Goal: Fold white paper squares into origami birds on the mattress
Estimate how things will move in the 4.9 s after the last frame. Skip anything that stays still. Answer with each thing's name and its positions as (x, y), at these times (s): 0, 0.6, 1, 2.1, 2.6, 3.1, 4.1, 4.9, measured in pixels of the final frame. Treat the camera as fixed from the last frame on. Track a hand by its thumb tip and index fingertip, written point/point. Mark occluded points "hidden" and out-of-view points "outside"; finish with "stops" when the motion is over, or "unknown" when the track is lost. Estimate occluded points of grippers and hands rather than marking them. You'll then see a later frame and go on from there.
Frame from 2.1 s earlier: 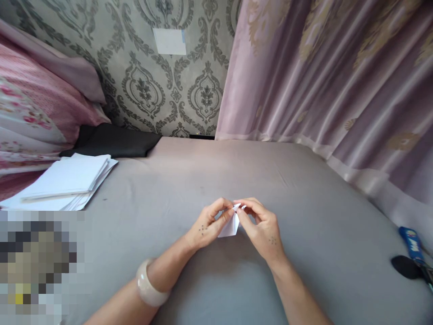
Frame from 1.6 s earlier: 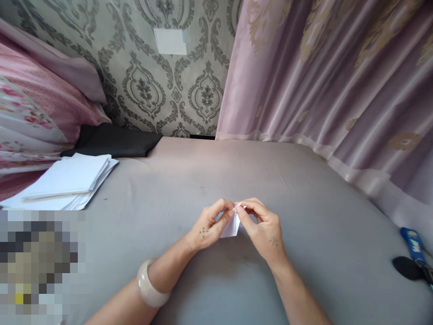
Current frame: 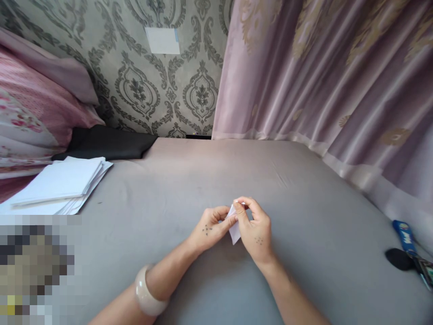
folded white origami paper: (235, 223) (229, 211) (228, 210) (225, 215) (224, 212) (224, 213) (225, 207) (225, 214)
left hand: (240, 216)/(239, 225) (229, 203)/(233, 208) (228, 202)/(232, 207) (216, 217)/(222, 213) (216, 208)/(217, 213) (215, 210)/(215, 213) (220, 222)/(225, 221) (218, 210)/(216, 211)
right hand: (238, 204)/(235, 205) (239, 203)/(236, 194) (233, 206)/(232, 212) (235, 218)/(227, 213) (231, 207)/(228, 213) (230, 208)/(229, 213) (232, 224)/(223, 213) (243, 221)/(231, 216)

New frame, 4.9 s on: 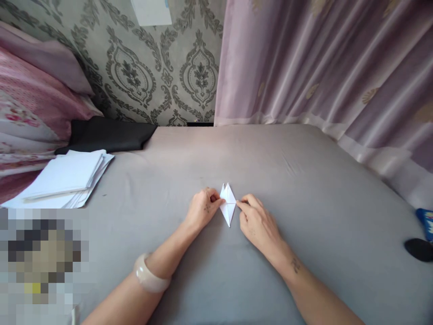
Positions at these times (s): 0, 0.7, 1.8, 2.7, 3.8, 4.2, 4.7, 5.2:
left hand: (221, 200)/(220, 201) (230, 198)/(225, 197) (219, 196)/(224, 199) (223, 202)/(223, 206) (225, 202)/(218, 208) (223, 203)/(217, 210) (227, 209)/(230, 210) (224, 221)/(224, 219)
right hand: (247, 211)/(235, 206) (235, 201)/(236, 195) (245, 201)/(238, 191) (240, 202)/(236, 209) (236, 201)/(236, 206) (235, 202)/(236, 206) (244, 201)/(238, 200) (236, 217)/(226, 206)

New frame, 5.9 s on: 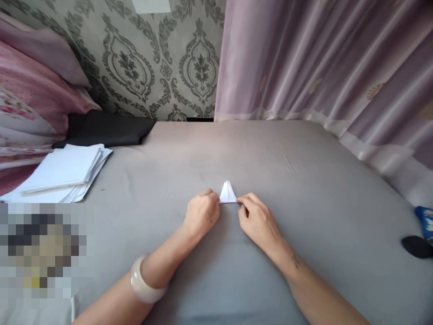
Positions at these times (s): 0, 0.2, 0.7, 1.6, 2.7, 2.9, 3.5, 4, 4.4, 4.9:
folded white origami paper: (227, 193) (227, 194) (226, 209) (228, 204) (227, 196) (225, 197) (227, 201) (228, 204) stops
left hand: (212, 201)/(218, 205) (207, 195)/(218, 193) (207, 198)/(216, 197) (225, 203)/(231, 205) (222, 199)/(221, 181) (218, 198)/(221, 187) (227, 203)/(228, 191) (234, 197)/(229, 196) stops
right hand: (245, 207)/(234, 202) (248, 202)/(236, 193) (234, 211)/(231, 216) (233, 209)/(229, 197) (231, 194)/(229, 196) (231, 196)/(231, 198) (232, 204)/(232, 200) (242, 198)/(236, 196) (238, 198)/(234, 197) (232, 196)/(230, 198)

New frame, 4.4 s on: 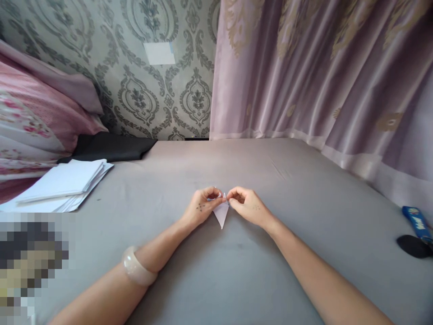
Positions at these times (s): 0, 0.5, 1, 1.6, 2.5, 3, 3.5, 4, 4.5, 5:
right hand: (231, 201)/(227, 201) (225, 198)/(223, 201) (225, 198)/(227, 205) (225, 200)/(226, 203) (223, 196)/(227, 202) (224, 196)/(226, 202) (226, 199)/(228, 202) stops

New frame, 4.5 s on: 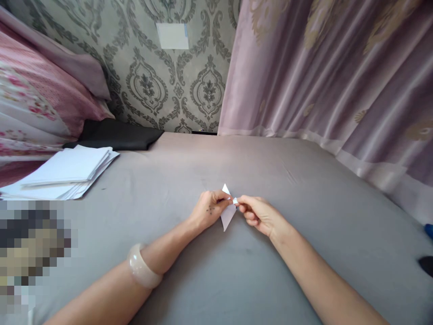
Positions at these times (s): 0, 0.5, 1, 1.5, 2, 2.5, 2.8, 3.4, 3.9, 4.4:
folded white origami paper: (228, 209) (228, 209) (228, 210) (226, 207) (227, 201) (235, 194) (230, 202) (229, 207) stops
left hand: (230, 200)/(235, 203) (232, 201)/(235, 205) (236, 202)/(238, 208) (229, 196)/(229, 200) (226, 203)/(222, 194) (228, 199)/(224, 191) (222, 201)/(222, 184) (232, 199)/(231, 197) (231, 198)/(232, 198) (233, 198)/(235, 202)
right hand: (238, 201)/(237, 204) (237, 202)/(237, 205) (239, 202)/(241, 206) (246, 196)/(246, 200) (232, 218)/(231, 216) (238, 203)/(236, 201) (237, 202)/(235, 206) (239, 202)/(236, 202) (239, 200)/(233, 201) (235, 200)/(231, 197)

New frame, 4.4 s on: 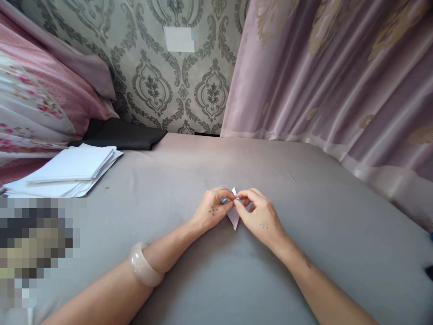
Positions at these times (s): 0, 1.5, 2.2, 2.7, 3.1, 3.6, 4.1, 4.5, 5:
right hand: (239, 202)/(235, 199) (244, 202)/(239, 204) (247, 205)/(241, 199) (246, 206)/(239, 201) (246, 206)/(238, 201) (249, 198)/(247, 197) (242, 205)/(242, 206) (243, 206)/(240, 208) (243, 205)/(238, 204)

